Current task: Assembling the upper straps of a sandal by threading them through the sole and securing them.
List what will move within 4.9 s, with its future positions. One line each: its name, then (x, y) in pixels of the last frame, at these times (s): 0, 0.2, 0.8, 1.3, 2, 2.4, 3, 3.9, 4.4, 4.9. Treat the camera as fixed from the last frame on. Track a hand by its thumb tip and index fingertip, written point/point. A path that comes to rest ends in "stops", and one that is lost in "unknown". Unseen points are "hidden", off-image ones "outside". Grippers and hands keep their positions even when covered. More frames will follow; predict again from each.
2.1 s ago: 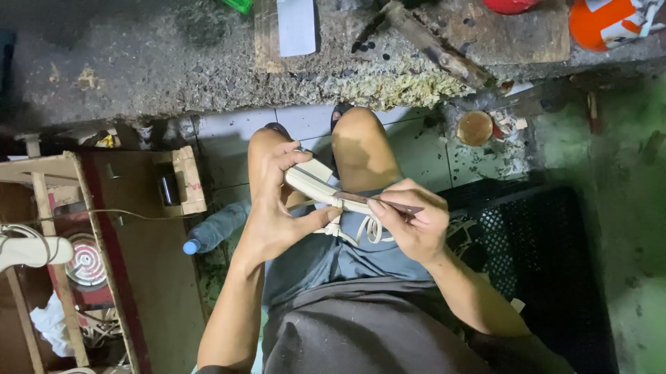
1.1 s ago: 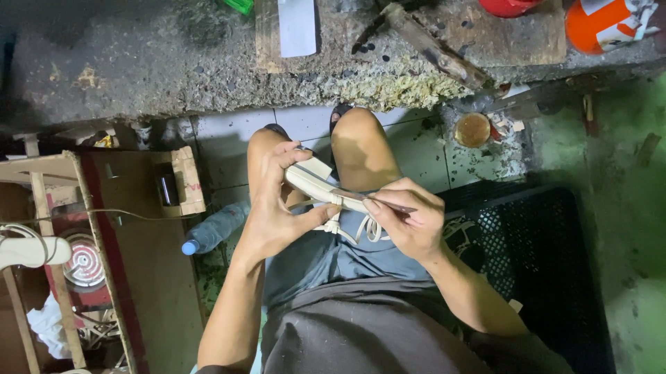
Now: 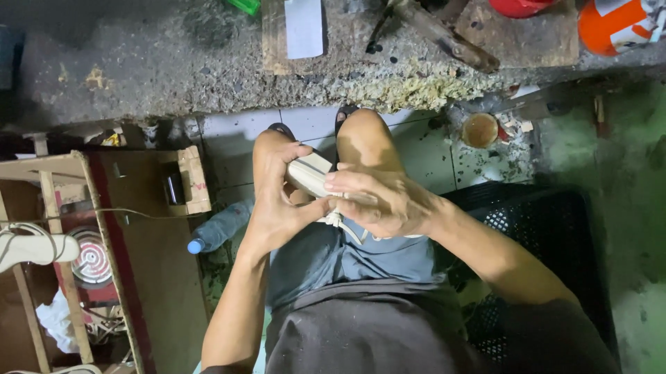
cream strappy sandal with heel and black sole: (335, 189) (347, 193) (212, 129) (193, 120) (317, 206) stops
white sticker sheet: (304, 28) (304, 28) (304, 28) (304, 28) (284, 32) (307, 136) (298, 153) (310, 157) (317, 147) (334, 157)
left hand: (334, 201)/(305, 146) (333, 202)/(306, 149) (197, 207)/(196, 186) (219, 202)/(205, 185) (304, 264)/(313, 258) (287, 179)/(287, 168) (296, 189)/(301, 183) (298, 189)/(305, 186) (301, 176)/(306, 172) (310, 186)/(309, 180)
right hand: (345, 200)/(330, 206) (349, 196)/(345, 179) (437, 152)/(444, 131) (412, 178)/(403, 165) (304, 51)/outside (321, 155)/(334, 139) (309, 181)/(298, 183) (319, 175)/(308, 172) (318, 175)/(337, 103) (325, 172)/(362, 100)

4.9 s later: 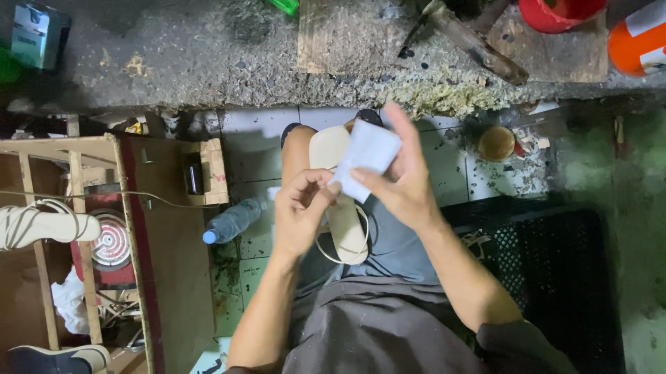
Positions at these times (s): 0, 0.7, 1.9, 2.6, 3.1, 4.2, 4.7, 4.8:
cream strappy sandal with heel and black sole: (342, 206) (342, 206) (342, 206) (342, 206) (342, 206) (338, 191) (335, 198) (340, 197)
white sticker sheet: (365, 159) (342, 194) (348, 184) (312, 43) stops
tiny sticker: hidden hidden hidden (394, 121) (369, 159) hidden (350, 218) (353, 214)
left hand: (338, 186)/(338, 180) (339, 184)/(337, 174) (346, 174)/(345, 168) (358, 103)/(366, 124) (363, 163)/(371, 159) (383, 225)/(354, 218) (344, 224)/(324, 184) (348, 223)/(331, 183)
right hand: (356, 173)/(396, 106) (353, 176)/(340, 175) (358, 165)/(350, 166) (405, 123)/(396, 119) (390, 144)/(383, 135) (375, 149)/(382, 121) (356, 222)/(355, 192) (361, 218)/(360, 191)

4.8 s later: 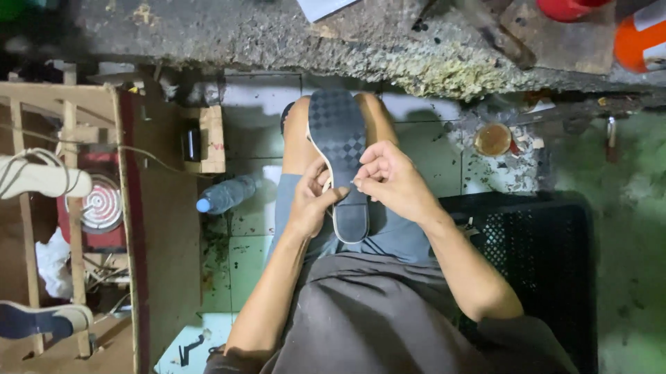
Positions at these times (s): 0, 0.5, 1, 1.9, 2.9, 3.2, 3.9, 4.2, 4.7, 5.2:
cream strappy sandal with heel and black sole: (341, 164) (351, 164) (343, 162) (368, 68) (329, 119) (345, 156) (347, 177) (348, 182) (355, 169) (349, 165)
left hand: (348, 190)/(334, 151) (354, 187)/(340, 150) (345, 185)/(331, 150) (287, 161)/(260, 128) (312, 159)/(324, 171) (319, 179)/(327, 197) (314, 199)/(319, 200) (320, 198)/(317, 198) (323, 186)/(314, 175) (318, 178)/(309, 173)
right hand: (361, 186)/(363, 160) (364, 186)/(368, 163) (373, 181)/(380, 158) (385, 156)/(384, 108) (360, 127)/(388, 74) (366, 135)/(370, 117) (389, 129)/(389, 110) (387, 143)/(393, 126) (402, 145)/(409, 143) (392, 140)/(396, 127)

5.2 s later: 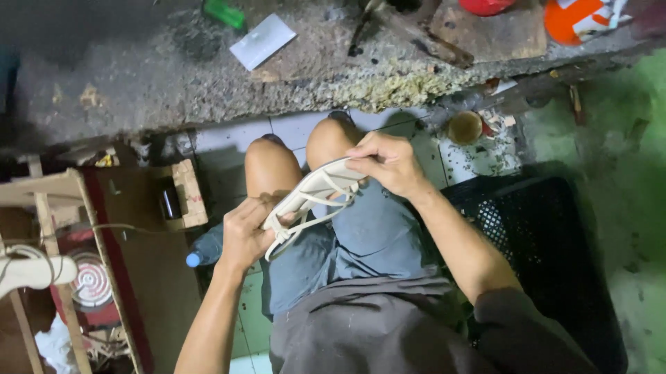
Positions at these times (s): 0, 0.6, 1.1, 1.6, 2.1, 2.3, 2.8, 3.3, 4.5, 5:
cream strappy sandal with heel and black sole: (312, 197) (301, 212) (312, 202) (67, 67) (83, 72) stops
cream strappy sandal upper with tan underside: (28, 271) (28, 271) (28, 271) (28, 271) (28, 271) (10, 276) outside outside outside (185, 349)
black checkered sole with heel: outside outside outside outside outside outside outside (21, 322) (36, 296) (36, 296)
cobbler's hammer: (418, 34) (418, 34) (418, 34) (418, 34) (418, 34) (418, 34) (418, 34) (418, 34) (418, 34) (422, 20)
left hand: (288, 214)/(278, 211) (283, 218)/(304, 240) (295, 231)/(305, 252) (40, 73)/(59, 83) (46, 238)/(30, 232) (92, 276)/(84, 292) outside (49, 320)/(51, 318) (36, 277)/(32, 277) (103, 358)/(110, 355)
right hand: (348, 164)/(348, 151) (335, 168)/(323, 140) (330, 138)/(325, 134) (333, 143)/(322, 141) (374, 148)/(367, 141) (370, 145)/(365, 140) (370, 155)/(364, 149) (351, 159)/(346, 157) (407, 53)/(403, 48) (421, 39)/(435, 11)

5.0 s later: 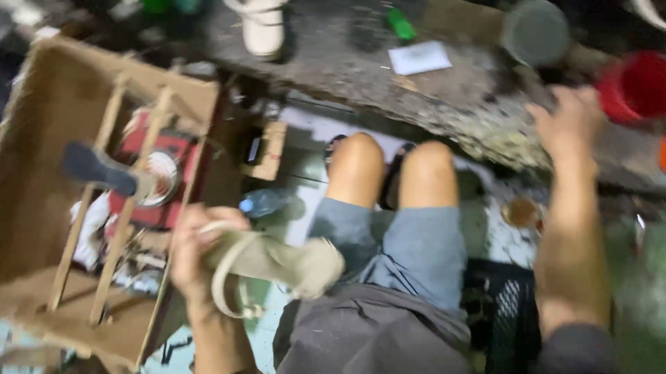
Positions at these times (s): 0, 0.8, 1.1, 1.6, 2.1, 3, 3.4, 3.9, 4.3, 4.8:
cream strappy sandal upper with tan underside: (273, 260) (413, 232) (414, 235) (411, 238) (424, 236) (366, 106) (326, 156) (358, 129) (368, 128) (381, 134)
cobbler's hammer: (539, 91) (495, 208) (465, 233) (475, 201) (465, 193) (530, 201) (468, 198) (460, 222) (479, 209) (530, 86)
left hand: (211, 235)/(211, 238) (413, 188)/(416, 178) (412, 194)/(416, 185) (412, 197)/(418, 184) (426, 195)/(428, 189) (335, 173)/(329, 169) (384, 196)/(379, 197) (411, 185)/(406, 181) (405, 190)/(401, 187) (386, 202)/(390, 174)
right hand: (531, 107)/(554, 88) (473, 220)/(472, 234) (455, 239)/(455, 247) (473, 207)/(465, 223) (457, 197)/(469, 213) (510, 217)/(489, 222) (465, 212)/(434, 225) (437, 222)/(437, 236) (464, 208)/(462, 227) (511, 92)/(536, 92)

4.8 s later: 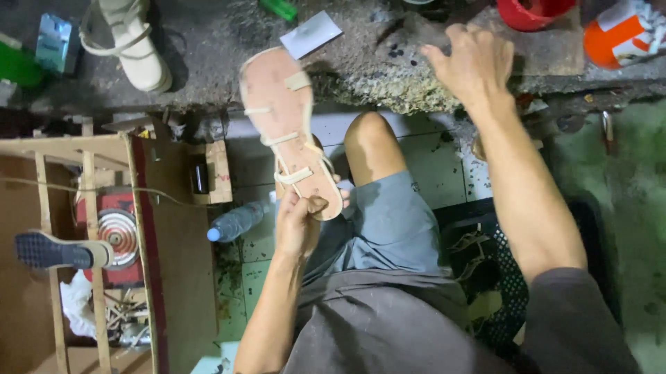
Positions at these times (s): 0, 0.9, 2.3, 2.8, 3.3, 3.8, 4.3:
cream strappy sandal upper with tan underside: (289, 135) (339, 216) (375, 229) (375, 226) (359, 142) (363, 175) (346, 169)
cobbler's hammer: (432, 36) (453, 61) stops
left hand: (321, 200)/(321, 170) (324, 192)/(322, 189) (371, 193)/(364, 207) (361, 197)/(366, 202) (291, 214)/(282, 207) (345, 201)/(339, 171) (345, 194)/(342, 173)
right hand: (421, 47)/(447, 38) (374, 201)/(368, 184) (387, 184)/(403, 191) (386, 176)/(396, 183) (438, 122)/(428, 141) (420, 97)/(388, 109) (367, 204)/(366, 190)

